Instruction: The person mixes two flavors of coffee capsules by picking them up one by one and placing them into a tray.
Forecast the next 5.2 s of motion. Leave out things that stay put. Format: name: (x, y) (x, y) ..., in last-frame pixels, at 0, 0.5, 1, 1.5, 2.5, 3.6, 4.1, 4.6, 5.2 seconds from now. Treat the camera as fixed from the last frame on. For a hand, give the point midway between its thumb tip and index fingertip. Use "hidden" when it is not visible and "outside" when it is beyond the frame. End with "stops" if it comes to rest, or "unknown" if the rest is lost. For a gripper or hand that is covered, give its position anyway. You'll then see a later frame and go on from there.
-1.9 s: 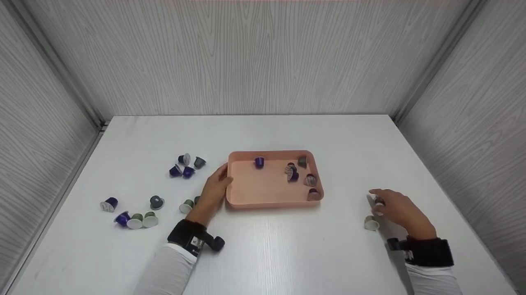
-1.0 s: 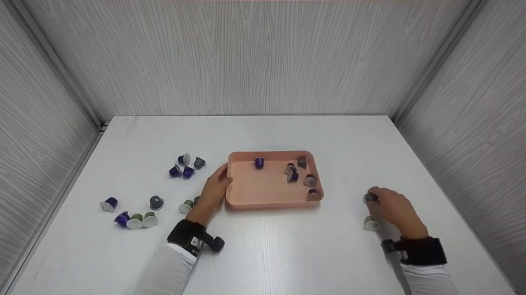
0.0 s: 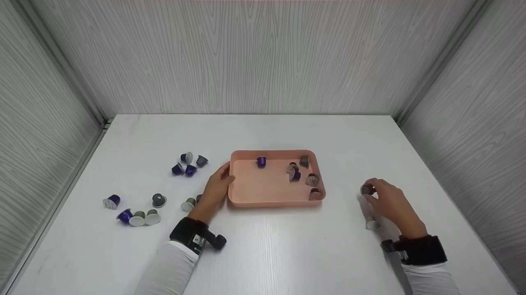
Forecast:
dark gray coffee capsule: (367, 189) (359, 180) (343, 169) (327, 166) (292, 171) (285, 185) (279, 196) stops
right hand: (362, 187) (352, 178) (336, 166) (319, 162) (289, 168) (285, 172) (294, 172) (305, 172) (322, 173)

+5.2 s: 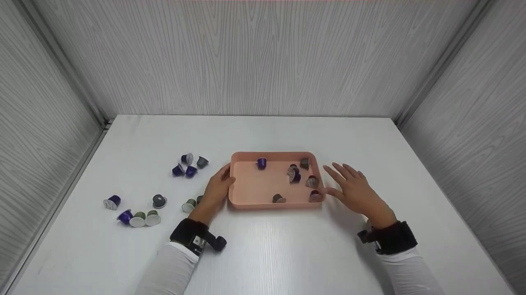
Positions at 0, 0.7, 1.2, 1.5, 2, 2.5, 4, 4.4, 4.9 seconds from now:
green coffee capsule: (382, 210) (382, 210) (382, 210) (382, 210) (381, 211) (378, 205) (351, 185) (342, 184) (329, 174)
right hand: (322, 175) (343, 172) (354, 181) (360, 188) (372, 200) (373, 202) (346, 180) (337, 179) (323, 169)

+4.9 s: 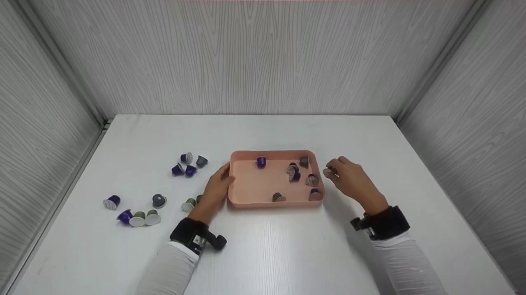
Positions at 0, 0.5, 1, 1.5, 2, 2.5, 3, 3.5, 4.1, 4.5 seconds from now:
green coffee capsule: (329, 172) (312, 165) (296, 173) (293, 186) (293, 191) (299, 195) stops
right hand: (322, 168) (305, 160) (298, 169) (291, 182) (292, 188) (297, 182) (307, 180) (320, 176) (343, 186) (356, 201)

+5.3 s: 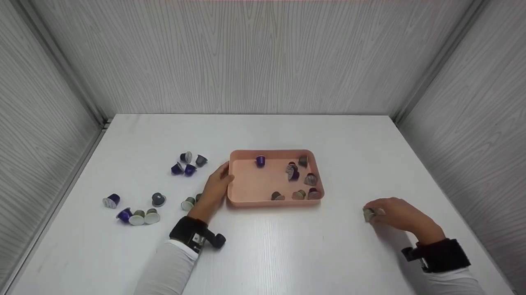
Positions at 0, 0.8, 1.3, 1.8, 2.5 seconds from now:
green coffee capsule: (369, 215) (361, 196) (351, 185) (336, 174) (312, 165)
right hand: (365, 210) (357, 195) (345, 185) (330, 172) (306, 161)

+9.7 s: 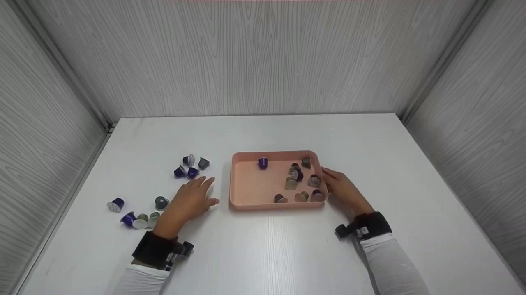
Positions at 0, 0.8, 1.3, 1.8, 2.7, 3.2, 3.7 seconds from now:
dark gray coffee capsule: hidden (204, 199) (205, 193) (211, 175) (243, 162) (260, 164) (269, 170)
left hand: (211, 185) (199, 197) (203, 190) (209, 171) (244, 157) (258, 161) (264, 167)

